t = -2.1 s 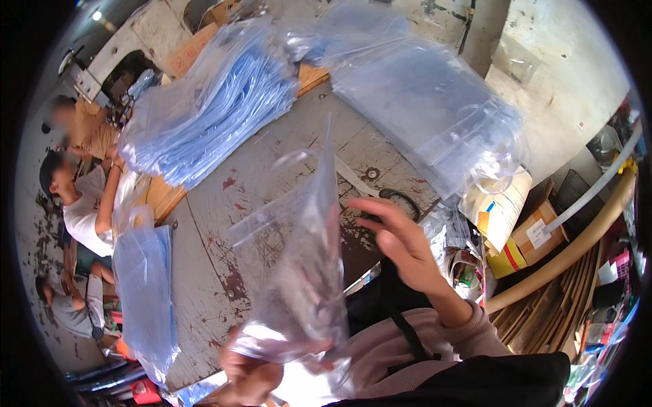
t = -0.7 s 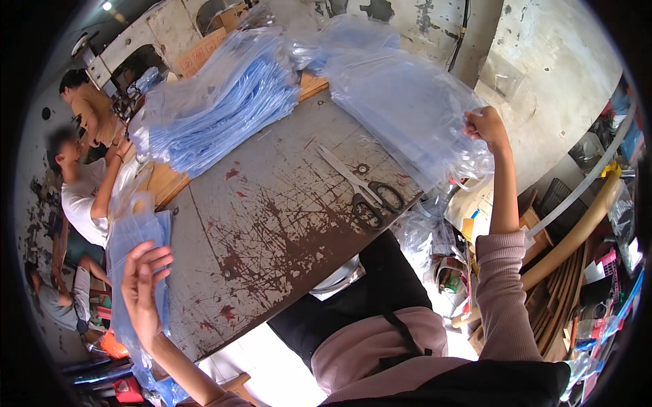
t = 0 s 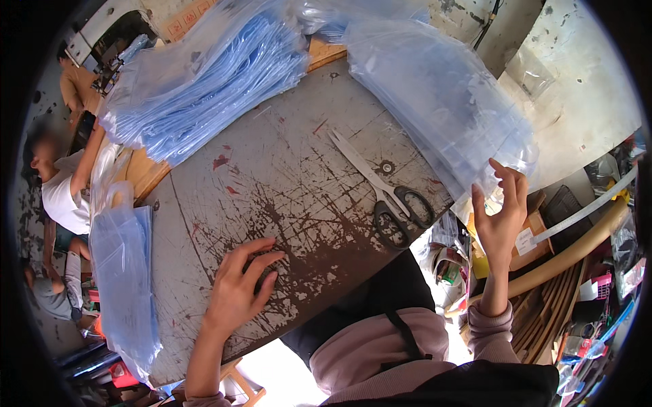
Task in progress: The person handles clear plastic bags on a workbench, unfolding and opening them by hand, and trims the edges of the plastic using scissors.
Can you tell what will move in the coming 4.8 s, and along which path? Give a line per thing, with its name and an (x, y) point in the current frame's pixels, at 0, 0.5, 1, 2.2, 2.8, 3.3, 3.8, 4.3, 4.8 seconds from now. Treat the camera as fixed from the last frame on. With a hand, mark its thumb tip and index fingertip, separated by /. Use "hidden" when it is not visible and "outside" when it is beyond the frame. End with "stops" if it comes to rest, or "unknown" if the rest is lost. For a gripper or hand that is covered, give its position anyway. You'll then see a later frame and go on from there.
clear plastic bag with handles: (122, 285) (122, 285) (122, 285) (207, 257) (248, 232) (245, 235) (247, 237) (245, 236) (243, 233)
left hand: (271, 274)/(278, 255) (279, 283)/(287, 264) (281, 287)/(289, 266) (269, 305)/(251, 281) (325, 327)/(306, 283) (323, 284)/(330, 281) (284, 262)/(280, 265) (286, 258)/(269, 271) (290, 263)/(284, 247)
right hand: (474, 188)/(493, 162) (482, 186)/(502, 162) (500, 190)/(498, 164) (390, 249)/(373, 234) (346, 222)/(336, 197) (329, 209)/(325, 206) (333, 221)/(336, 220) (334, 220)/(341, 222) (334, 221)/(342, 221)

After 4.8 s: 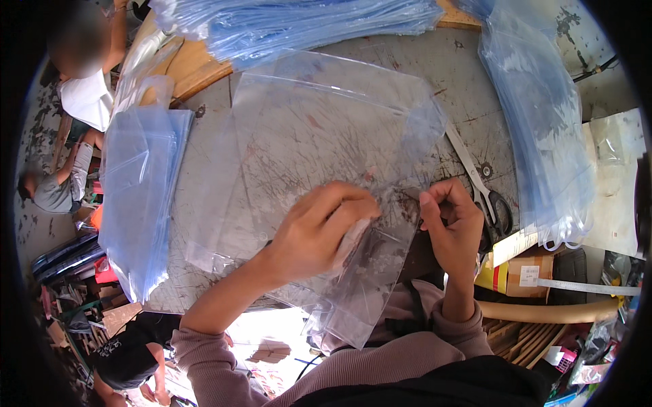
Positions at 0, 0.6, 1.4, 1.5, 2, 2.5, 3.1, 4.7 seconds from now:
clear plastic bag with handles: (316, 178) (378, 176) (402, 172) (402, 169) (395, 166) (397, 170) (399, 168) (399, 164)
left hand: (358, 228)/(367, 214) (297, 242)/(262, 199) (388, 265)/(355, 217) (380, 258)/(359, 225) (355, 248)/(363, 249) (355, 248)/(363, 251) (378, 298)/(370, 275) (362, 289)/(372, 270)
right hand: (418, 198)/(425, 202) (473, 222)/(484, 185) (378, 288)/(389, 272) (386, 278)/(393, 267) (406, 251)/(402, 260) (406, 249)/(400, 260) (405, 244)/(405, 255) (404, 244)/(404, 254)

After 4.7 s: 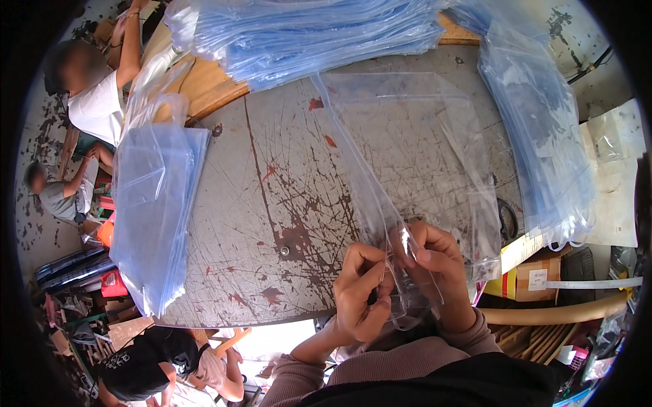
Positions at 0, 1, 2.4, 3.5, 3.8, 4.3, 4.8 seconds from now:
clear plastic bag with handles: (413, 178) (404, 183) hidden (553, 135) (560, 133) (542, 124) (544, 133)
left hand: (380, 297)/(389, 279) (307, 281)/(292, 246) (355, 276)/(335, 254) (401, 285)/(411, 262) (523, 120)/(524, 83) (500, 97)/(481, 57) (497, 99)/(481, 55)
right hand: (419, 252)/(419, 262) (361, 314)/(319, 279) unknown

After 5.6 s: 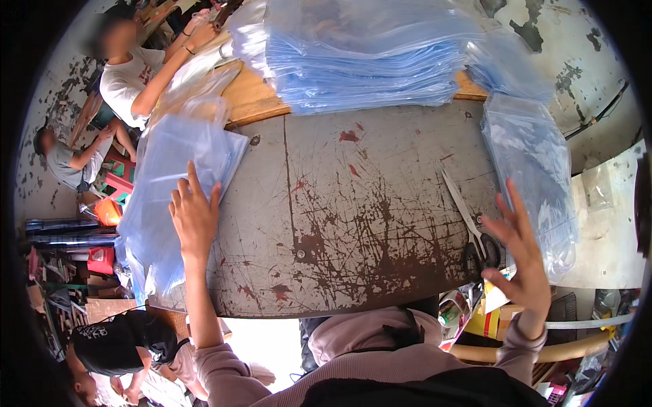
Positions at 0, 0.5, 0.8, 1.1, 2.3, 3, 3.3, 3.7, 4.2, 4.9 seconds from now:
clear plastic bag with handles: (178, 198) (196, 189) (279, 217) (333, 216) (367, 227) (368, 226) (376, 239) (334, 194) (317, 225) (349, 228)
left hand: (213, 188)/(189, 168) (244, 225)/(237, 216) (352, 270)/(353, 264) (400, 332)/(414, 289) (277, 245)/(270, 221) (291, 189)/(291, 168) (307, 167)/(298, 147) (177, 189)/(186, 184) (194, 260)/(201, 271) (239, 259)/(237, 264)
right hand: (481, 269)/(487, 220) (466, 280)/(470, 249) (423, 287)/(424, 255) (451, 254)/(448, 238) (472, 242)/(476, 223) (467, 232)/(468, 218) (476, 230)/(473, 218) (489, 232)/(457, 216) (433, 257)/(424, 231) (449, 270)/(452, 231)

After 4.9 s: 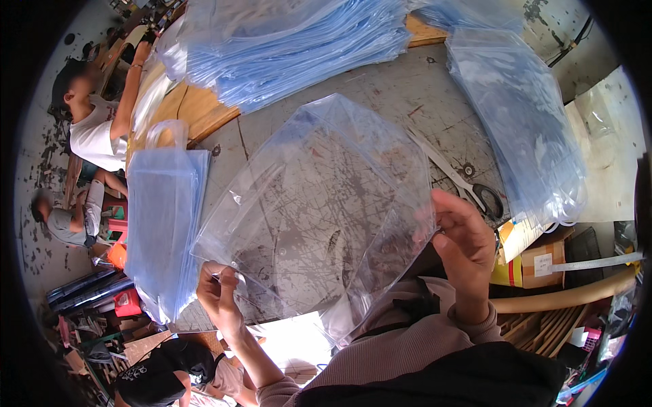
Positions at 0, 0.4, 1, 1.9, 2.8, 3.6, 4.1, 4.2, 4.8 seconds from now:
clear plastic bag with handles: (321, 214) (324, 218) (356, 236) (374, 177) (559, 100) (520, 122) stops
clear plastic bag with handles: (165, 229) (165, 229) (165, 229) (165, 229) (165, 229) (161, 227) (166, 231) (187, 230) (325, 216)
left hand: (229, 269)/(229, 275) (237, 275)/(236, 282) (369, 337)/(371, 326) (336, 312)/(324, 309) (359, 284)/(363, 273) (190, 252)/(173, 234) (192, 260)/(183, 255) (212, 271)/(203, 264) (382, 273)/(380, 269)
right hand: (438, 240)/(432, 193) (437, 233)/(441, 184) (454, 199)/(449, 172) (511, 185)/(536, 150) unknown

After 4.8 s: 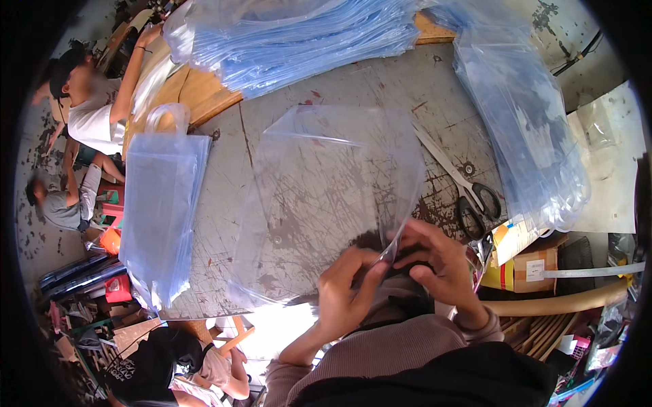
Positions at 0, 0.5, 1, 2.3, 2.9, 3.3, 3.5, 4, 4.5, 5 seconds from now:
clear plastic bag with handles: (326, 203) (316, 201) (316, 191) (312, 200) (312, 198) (310, 199) (310, 198) (331, 202) (353, 200) (379, 198)
left hand: (378, 266)/(376, 262) (396, 248)/(387, 239) (389, 241)/(387, 235) (376, 233)/(381, 232) (377, 232)/(381, 232) (372, 233)/(381, 230) (373, 231)/(379, 230) (390, 289)/(388, 265) (271, 240)/(256, 220) (373, 300)/(363, 267)
right hand: (402, 267)/(404, 216) (413, 262)/(379, 207) (394, 247)/(384, 202) (405, 228)/(392, 189) (406, 227)/(389, 192) (407, 226)/(386, 196) (405, 226)/(386, 196) (435, 195)/(429, 175) (379, 297)/(368, 255) (371, 336)/(381, 275)

